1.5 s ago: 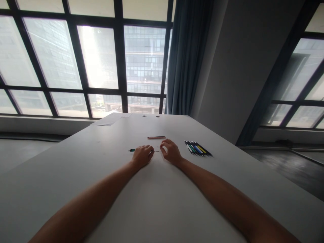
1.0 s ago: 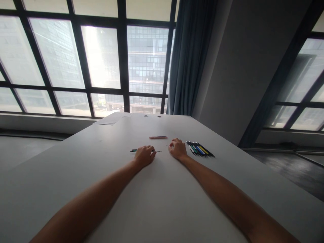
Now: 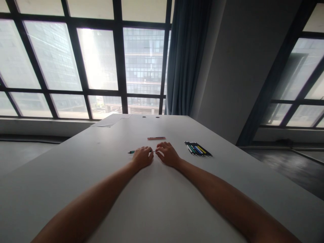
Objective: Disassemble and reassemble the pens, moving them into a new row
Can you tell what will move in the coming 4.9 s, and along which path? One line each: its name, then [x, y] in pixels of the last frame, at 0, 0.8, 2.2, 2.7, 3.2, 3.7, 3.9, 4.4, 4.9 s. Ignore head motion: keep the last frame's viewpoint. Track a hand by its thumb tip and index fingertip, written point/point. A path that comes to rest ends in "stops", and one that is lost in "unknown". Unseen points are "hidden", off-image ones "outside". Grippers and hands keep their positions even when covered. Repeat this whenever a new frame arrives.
green pen: [140, 152] [139, 152] [138, 152] [143, 148] [147, 151] [148, 152] [148, 151] [142, 152] [139, 152]
thin ink refill: [154, 151] [156, 150] [163, 148] [162, 149] [164, 148] [163, 148] [163, 148] [161, 150] [159, 147]
left hand: [152, 152]/[151, 153] [153, 152]/[152, 153] [153, 151]/[150, 153] [148, 155]/[156, 147] [148, 156]/[157, 152] [147, 153]/[150, 152] [149, 154]/[152, 151] [151, 152]/[153, 151] [148, 150]/[151, 148]
right hand: [156, 153]/[156, 152] [160, 150]/[159, 150] [165, 148]/[165, 150] [165, 148]/[165, 149] [166, 148]/[165, 149] [151, 165]/[157, 168] [157, 153]/[160, 155] [164, 149]/[165, 151] [164, 148]/[163, 149]

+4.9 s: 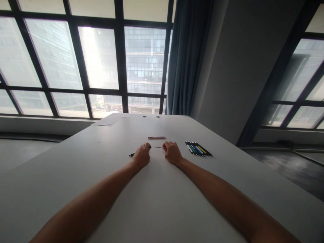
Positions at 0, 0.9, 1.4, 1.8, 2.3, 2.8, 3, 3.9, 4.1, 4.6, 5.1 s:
left hand: [148, 149]/[151, 148] [149, 150]/[152, 149] [151, 148]/[154, 144] [155, 151]/[154, 149] [154, 152]/[152, 151] [152, 150]/[150, 152] [153, 150]/[151, 152] [154, 152]/[153, 152] stops
right hand: [165, 147]/[163, 148] [164, 148]/[162, 149] [169, 144]/[168, 143] [167, 147]/[167, 147] [164, 148]/[164, 149] [163, 148]/[162, 150] [162, 148]/[161, 150] [170, 144]/[168, 141] [171, 146]/[170, 142] [162, 149]/[160, 148] [158, 152]/[159, 151]

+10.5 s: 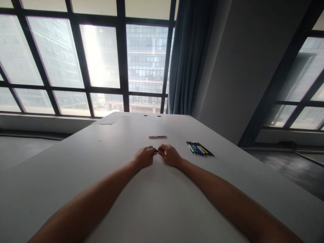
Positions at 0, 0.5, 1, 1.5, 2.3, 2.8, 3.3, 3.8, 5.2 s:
green pen: [148, 152] [148, 152] [148, 152] [159, 147] [169, 148] [169, 148] [166, 148] [167, 146] [173, 148]
right hand: [158, 151]/[159, 152] [158, 149]/[160, 153] [158, 150]/[159, 152] [165, 145]/[164, 148] [156, 154]/[164, 154] [157, 154]/[164, 155] [156, 157]/[159, 155] [154, 158]/[161, 152] [166, 144]/[167, 144]

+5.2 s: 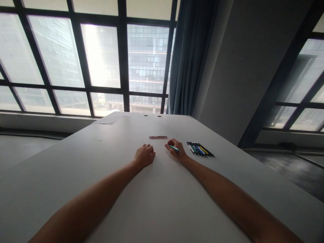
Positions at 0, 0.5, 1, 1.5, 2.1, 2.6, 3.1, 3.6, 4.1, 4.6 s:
green pen: [174, 148] [176, 145] [173, 148] [166, 149] [167, 142] [195, 132] [210, 149] stops
left hand: [154, 152]/[153, 153] [154, 152]/[153, 153] [155, 152]/[153, 152] [164, 162]/[168, 156] [154, 156]/[166, 149] [156, 155]/[162, 150] [156, 154]/[159, 155] stops
right hand: [166, 144]/[167, 144] [168, 148]/[168, 150] [166, 143]/[165, 143] [164, 146]/[164, 139] [169, 147]/[166, 138] [192, 134]/[196, 128] [207, 146]/[205, 145] [204, 146]/[203, 143] [191, 139]/[189, 137] [163, 138]/[161, 136]

